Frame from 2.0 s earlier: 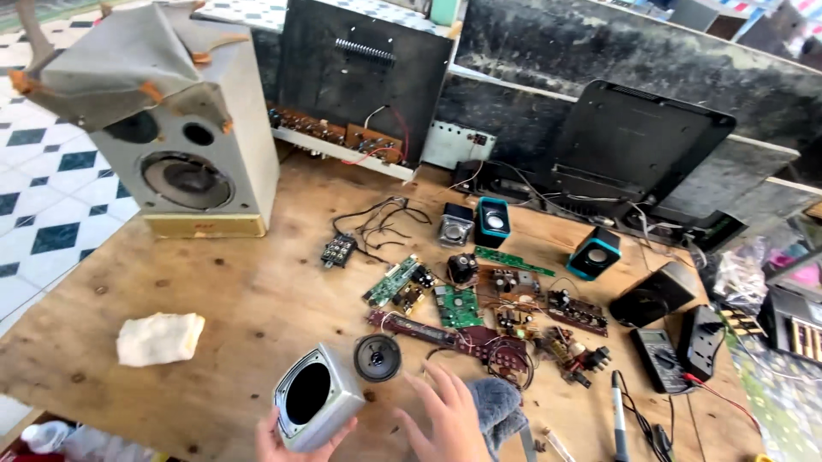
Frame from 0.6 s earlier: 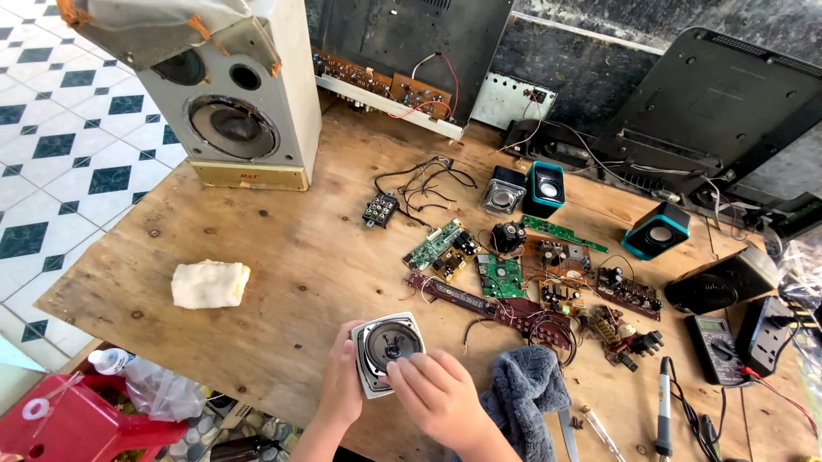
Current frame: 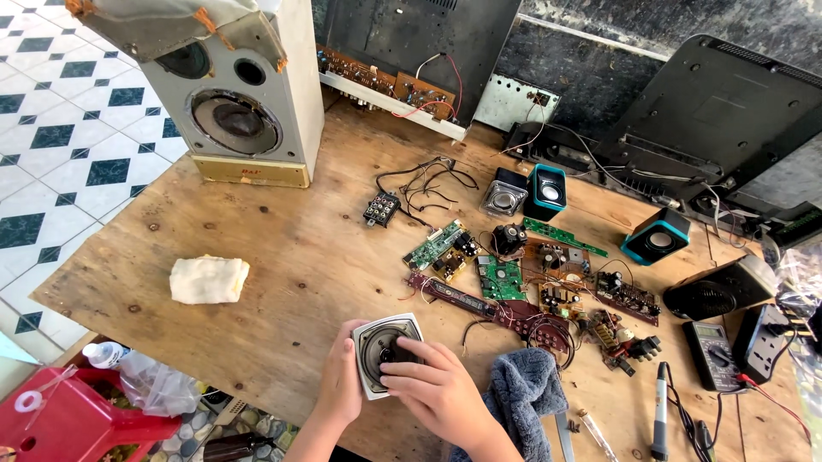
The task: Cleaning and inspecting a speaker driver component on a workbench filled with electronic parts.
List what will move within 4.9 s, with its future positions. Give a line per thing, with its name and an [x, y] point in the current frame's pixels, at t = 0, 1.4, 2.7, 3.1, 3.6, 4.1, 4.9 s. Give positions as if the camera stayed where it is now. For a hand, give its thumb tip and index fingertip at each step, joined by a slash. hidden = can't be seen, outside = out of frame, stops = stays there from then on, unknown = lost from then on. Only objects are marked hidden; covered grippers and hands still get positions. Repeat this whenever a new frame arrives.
silver speaker housing: [388, 355] [401, 371] [410, 365] [416, 365] [420, 383] [464, 374] [492, 331]
round black speaker driver: [389, 355] [401, 370] [413, 365] [418, 364] [425, 384] [467, 375] [495, 329]
clear-handled screwdriver: [598, 436] [598, 436] [598, 436] [598, 436] [598, 436] [602, 439] [621, 305]
left hand: [348, 340]/[374, 330] [394, 372]/[380, 322] [404, 365]/[399, 337] [409, 363]/[404, 334] [421, 386]/[409, 347] [457, 370]/[451, 339] [483, 303]/[497, 301]
right hand: [392, 388]/[383, 379] [396, 412]/[406, 367] [415, 394]/[432, 348] [421, 393]/[439, 350] [443, 423]/[462, 386] outside/[615, 440] [587, 280]/[584, 302]

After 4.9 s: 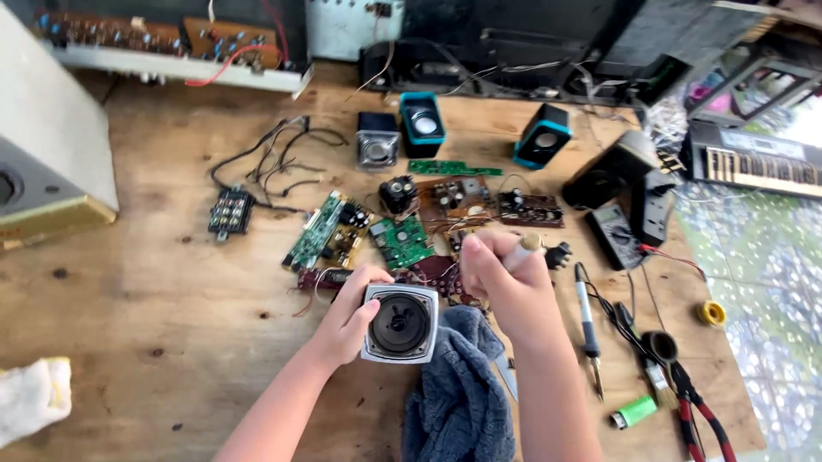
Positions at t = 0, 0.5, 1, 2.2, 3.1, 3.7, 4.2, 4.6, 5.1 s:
silver speaker housing: [399, 323] [395, 311] [399, 322] [390, 318] [377, 324] [380, 327] [380, 324] [381, 311] [374, 301]
round black speaker driver: [399, 323] [394, 311] [399, 322] [390, 319] [374, 332] [377, 335] [377, 328] hidden hidden
clear-handled screwdriver: [516, 257] [548, 317] [515, 361] [401, 319] [374, 320] [379, 309] [370, 295] [377, 298] [380, 303]
left hand: [378, 298]/[395, 284] [368, 291]/[391, 273] [376, 295]/[401, 287] [363, 283]/[392, 281] [359, 288]/[392, 292] [365, 291]/[393, 296] [368, 278]/[385, 294] [368, 285]/[384, 298] [368, 284]/[390, 291]
right hand: [472, 245]/[476, 273] [485, 272]/[464, 288] [520, 367]/[513, 357] [396, 300]/[392, 298] [385, 303]/[379, 295] [387, 297]/[383, 291] [379, 277]/[387, 284] [390, 282]/[382, 282] [371, 288]/[372, 281]

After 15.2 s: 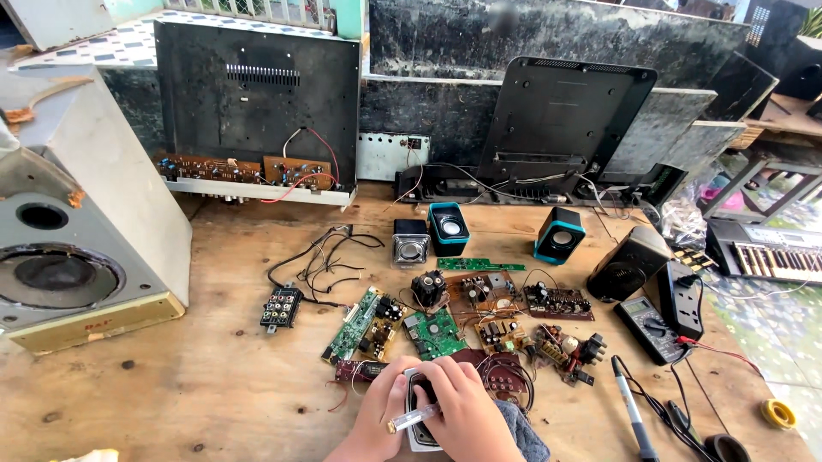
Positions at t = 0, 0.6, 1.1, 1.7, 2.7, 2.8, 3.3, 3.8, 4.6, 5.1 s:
clear-handled screwdriver: [416, 417] [419, 411] [516, 384] [459, 351] [445, 362] [448, 358] [437, 373] [420, 372] stops
right hand: [419, 388]/[416, 374] [424, 392]/[421, 390] [480, 372]/[475, 382] [436, 339]/[441, 371] [428, 372]/[415, 335] [434, 376]/[429, 318] [448, 388]/[431, 355] [444, 392]/[407, 371] [428, 383]/[429, 359] [427, 386]/[423, 367]

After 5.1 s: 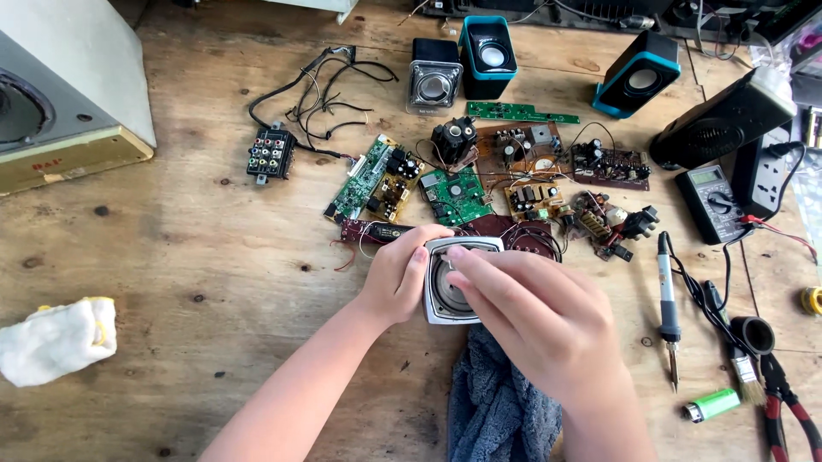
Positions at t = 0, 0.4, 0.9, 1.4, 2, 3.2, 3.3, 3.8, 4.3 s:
clear-handled screwdriver: [452, 258] [458, 250] [472, 254] [486, 258] hidden [483, 247] [479, 246] [458, 241] [458, 242]
right hand: [460, 279]/[458, 257] [475, 260]/[461, 234] [467, 259]/[472, 235] [461, 251]/[474, 222] [470, 260]/[443, 233] [448, 241]/[475, 222] [454, 246]/[453, 214] [448, 262]/[450, 193] [471, 246]/[448, 209]

